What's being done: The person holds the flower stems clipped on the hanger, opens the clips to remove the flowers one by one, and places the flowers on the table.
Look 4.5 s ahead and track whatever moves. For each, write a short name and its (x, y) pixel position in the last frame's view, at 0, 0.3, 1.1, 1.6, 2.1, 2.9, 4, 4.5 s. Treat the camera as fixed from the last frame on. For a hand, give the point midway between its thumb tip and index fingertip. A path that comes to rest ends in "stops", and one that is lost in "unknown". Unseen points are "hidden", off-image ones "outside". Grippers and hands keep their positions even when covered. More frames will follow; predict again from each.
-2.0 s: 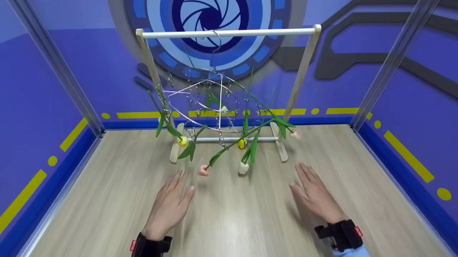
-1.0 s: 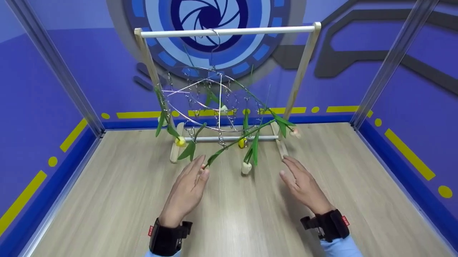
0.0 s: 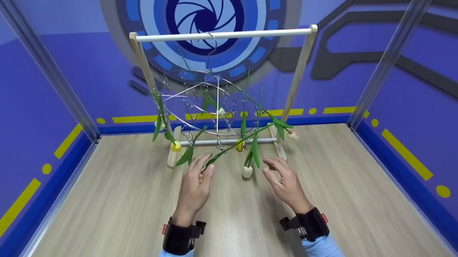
pink tulip: (228, 149) (228, 149) (229, 150) (232, 155) (234, 156) stops
left hand: (215, 162) (218, 159) (222, 157) (228, 160) (228, 159) (227, 152) stops
right hand: (265, 167) (257, 166) (240, 161) (236, 165) (235, 169) (238, 168) stops

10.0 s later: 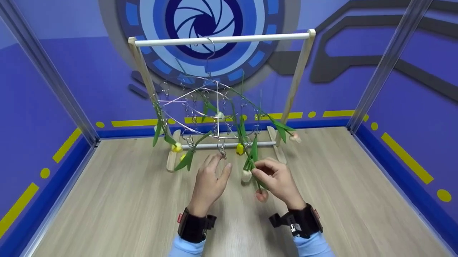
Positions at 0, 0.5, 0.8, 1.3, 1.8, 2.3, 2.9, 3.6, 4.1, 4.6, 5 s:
pink tulip: (249, 158) (266, 161) (279, 163) (295, 163) (313, 159) (320, 159) (328, 163) (326, 169) (325, 174) (324, 180) (324, 181)
left hand: (231, 162) (236, 166) (239, 168) (241, 169) (244, 172) (247, 174) (251, 176) (254, 178) (254, 180) (257, 183) (258, 183)
right hand: (254, 172) (268, 174) (277, 174) (292, 175) (307, 173) (315, 174) (324, 178) (326, 184) (326, 188) (325, 191) (327, 193)

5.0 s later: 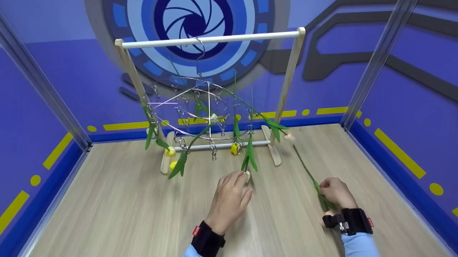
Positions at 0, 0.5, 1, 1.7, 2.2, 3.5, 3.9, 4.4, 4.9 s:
left hand: (252, 184) (252, 184) (251, 183) (248, 180) (248, 177) (243, 165) stops
right hand: (322, 191) (321, 190) (321, 185) (302, 182) (282, 178) (255, 150) (252, 152) (252, 158) (251, 164)

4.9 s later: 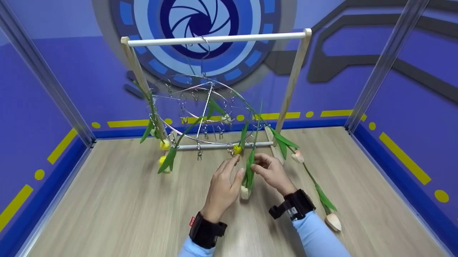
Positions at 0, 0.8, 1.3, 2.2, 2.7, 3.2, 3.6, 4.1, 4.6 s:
right hand: (253, 165) (249, 174) (246, 178) (248, 179) stops

